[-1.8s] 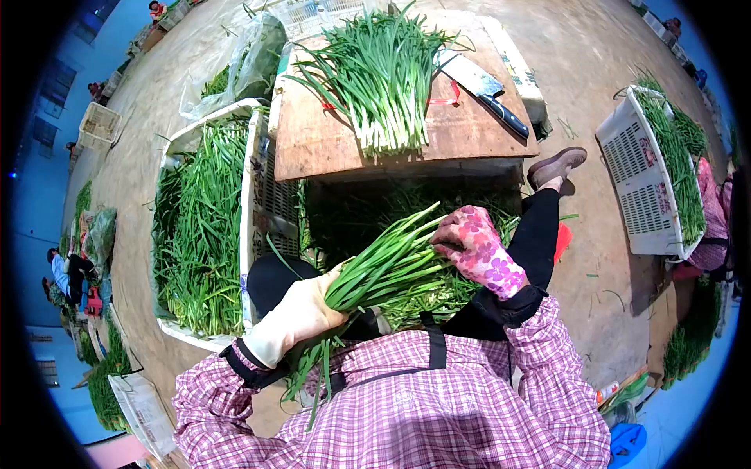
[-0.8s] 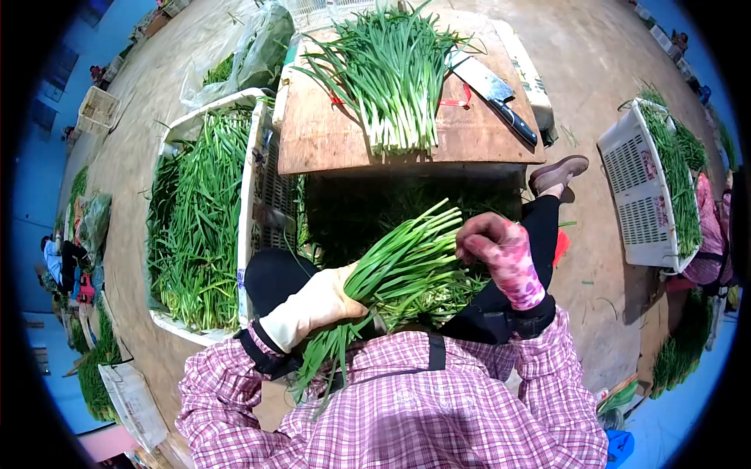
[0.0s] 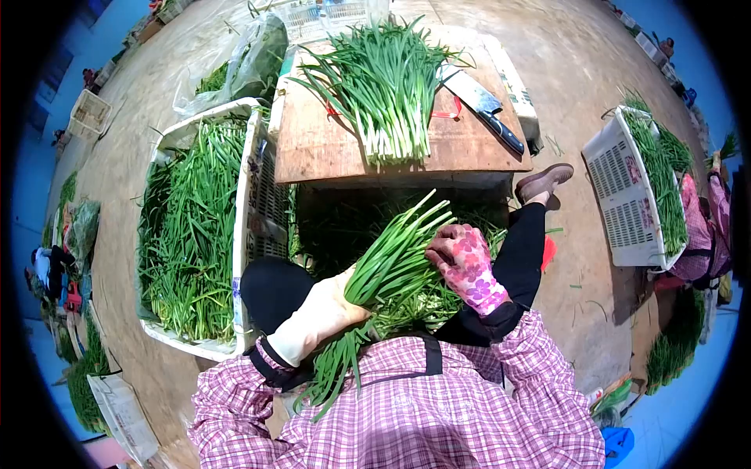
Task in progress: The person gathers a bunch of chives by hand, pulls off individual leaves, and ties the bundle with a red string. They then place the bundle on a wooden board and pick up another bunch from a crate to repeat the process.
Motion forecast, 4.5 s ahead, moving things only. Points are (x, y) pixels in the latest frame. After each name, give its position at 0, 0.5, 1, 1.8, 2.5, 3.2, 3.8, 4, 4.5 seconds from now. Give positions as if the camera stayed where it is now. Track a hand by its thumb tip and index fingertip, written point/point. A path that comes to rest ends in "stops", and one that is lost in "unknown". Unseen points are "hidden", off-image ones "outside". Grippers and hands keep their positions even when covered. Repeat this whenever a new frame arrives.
bunch of green chives: (375, 273) (376, 281) (381, 279) (382, 280) (379, 281) (375, 279) (366, 272) (361, 272) (355, 274)
left hand: (379, 312)/(382, 269) (379, 316)/(383, 276) (373, 317)/(380, 283) (379, 314)/(376, 267) (374, 309)/(367, 262) (370, 310)/(367, 259) (363, 312)/(366, 269) (357, 313)/(361, 273) (348, 319)/(351, 295)
right hand: (430, 256)/(431, 249) (430, 263)/(430, 256) (447, 229)/(444, 230) (434, 263)/(435, 258) (429, 259)/(425, 257) (407, 276)/(416, 266) (418, 265)/(419, 266) (418, 264)/(414, 269) (449, 241)/(451, 235)

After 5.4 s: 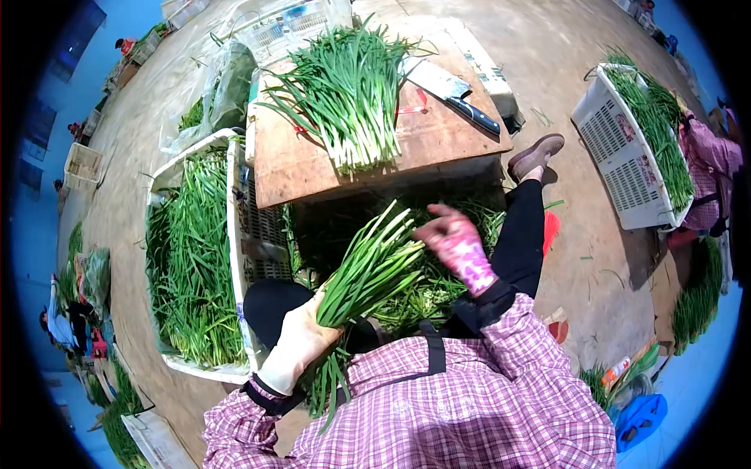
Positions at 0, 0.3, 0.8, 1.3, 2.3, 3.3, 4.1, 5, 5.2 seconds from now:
bunch of green chives: (350, 291) (351, 294) (348, 299) (354, 298) (330, 300) (316, 298) (320, 294) (333, 294) (337, 293)
left hand: (349, 320)/(338, 284) (345, 324)/(333, 284) (342, 329)/(332, 280) (340, 328)/(336, 276) (323, 339)/(332, 330) (316, 338)/(324, 327) (325, 333)/(332, 317) (335, 336)/(344, 322) (339, 338)/(347, 321)
right hand: (420, 233)/(425, 229) (422, 237)/(418, 228) (428, 236)/(425, 235) (406, 267)/(403, 260) (500, 201)/(502, 202) (452, 213)/(461, 196) (433, 214)/(431, 203) (401, 249)/(400, 249) (402, 250)/(395, 243)

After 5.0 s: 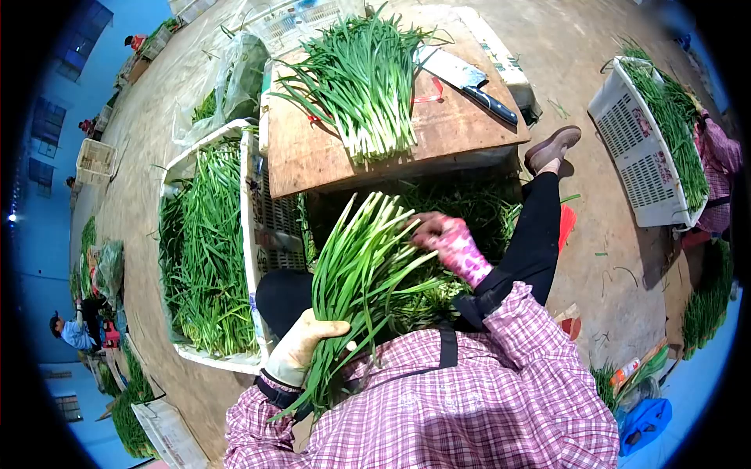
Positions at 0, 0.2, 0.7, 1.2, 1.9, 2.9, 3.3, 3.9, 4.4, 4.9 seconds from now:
bunch of green chives: (346, 285) (350, 284) (355, 281) (355, 283) (360, 283) (339, 280) (357, 281) (322, 281) (377, 253) (435, 254)
left hand: (347, 328)/(357, 313) (351, 330)/(359, 313) (355, 327)/(364, 311) (355, 321)/(364, 307) (364, 319)/(370, 305) (336, 323)/(347, 300) (358, 330)/(364, 299) (302, 325)/(330, 323) (391, 305)/(383, 284) (426, 317)/(422, 269)
right hand: (416, 240)/(415, 240) (417, 242)/(410, 234) (421, 256)/(411, 254) (403, 261)/(401, 248) (401, 251)/(403, 249) (458, 274)/(460, 255) (441, 244)/(424, 234) (490, 183)/(481, 191) (444, 221)/(420, 218) (476, 212)/(431, 191)

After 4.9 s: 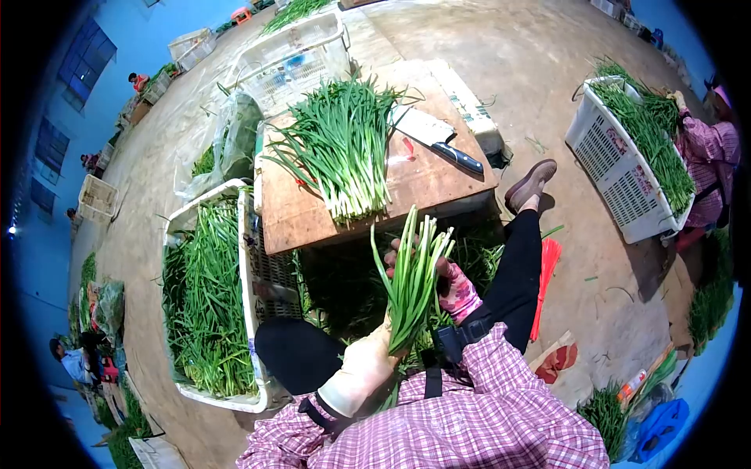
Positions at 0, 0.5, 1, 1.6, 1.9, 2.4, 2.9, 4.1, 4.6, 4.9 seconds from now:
bunch of green chives: (410, 299) (430, 301) (432, 308) (438, 271) (417, 285) (401, 311) (418, 249) (162, 148) (214, 142) (231, 146)
left hand: (406, 355)/(400, 314) (410, 356)/(417, 311) (426, 358)/(418, 308) (455, 287)/(449, 246) (432, 295)/(438, 266) (413, 318)/(430, 267) (316, 302)/(330, 300) (235, 245)/(213, 215) (267, 205)/(251, 170) (272, 201)/(260, 183)
right hand: (441, 260)/(403, 244) (465, 260)/(429, 242) (462, 262)/(439, 241) (439, 253)/(464, 206) (503, 223)/(517, 169) (389, 283)/(386, 233) (425, 158)/(422, 137) (207, 224)/(194, 204) (242, 193)/(241, 175) (263, 195)/(257, 186)

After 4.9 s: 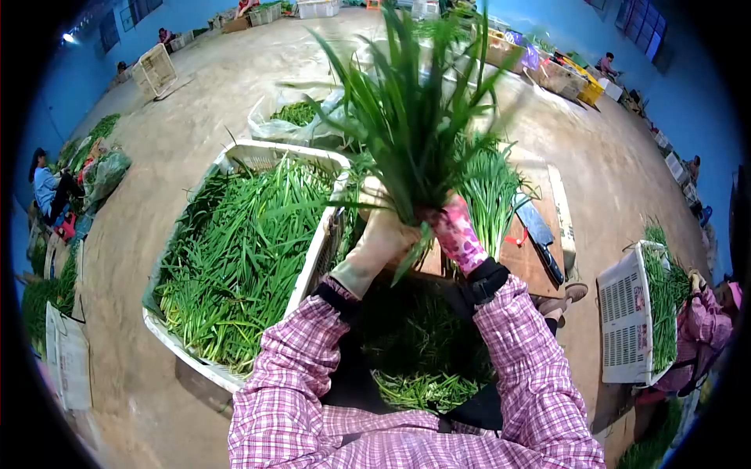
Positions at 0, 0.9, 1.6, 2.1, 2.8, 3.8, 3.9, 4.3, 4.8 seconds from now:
bunch of green chives: (418, 141) (314, 258) (324, 261) (332, 259) (325, 260) (327, 258) (334, 261) (323, 258) (385, 248)
left hand: (428, 219)/(425, 195) (340, 275)/(331, 236) (354, 274)/(359, 246) (358, 259)/(362, 254) (357, 254)/(356, 251) (353, 253)/(349, 250) (366, 256)/(357, 253) (363, 263)/(353, 258) (384, 262)/(393, 252)
right hand: (420, 207)/(415, 194) (426, 295)/(426, 292) (429, 325)/(431, 311) (442, 320)/(430, 318) (468, 323)/(466, 315) (437, 322)/(437, 317) (419, 310)/(423, 305) (444, 305)/(463, 293) (397, 320)/(402, 308)

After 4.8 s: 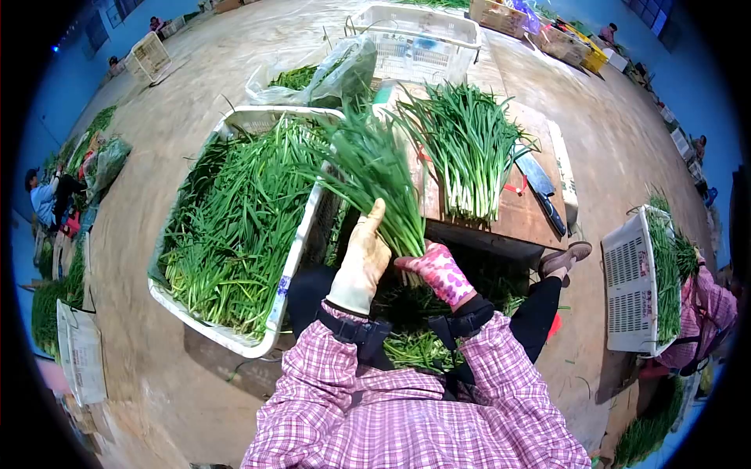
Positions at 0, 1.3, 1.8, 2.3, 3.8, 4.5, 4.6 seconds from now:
bunch of green chives: (381, 190) (369, 214) (372, 205) (390, 224) (414, 220) (419, 226) (419, 227)
left hand: (379, 201)/(390, 194) (387, 222)/(403, 217) (393, 220)/(395, 212) (422, 275)/(424, 257) (423, 307)/(424, 279) (427, 307)/(426, 286) (431, 311)/(429, 288)
right hand: (396, 263)/(401, 253) (438, 269)/(434, 249) (401, 288)/(414, 258) (406, 301)/(423, 278) (470, 241)/(465, 238) (456, 254)/(459, 246) (446, 253)/(448, 238)

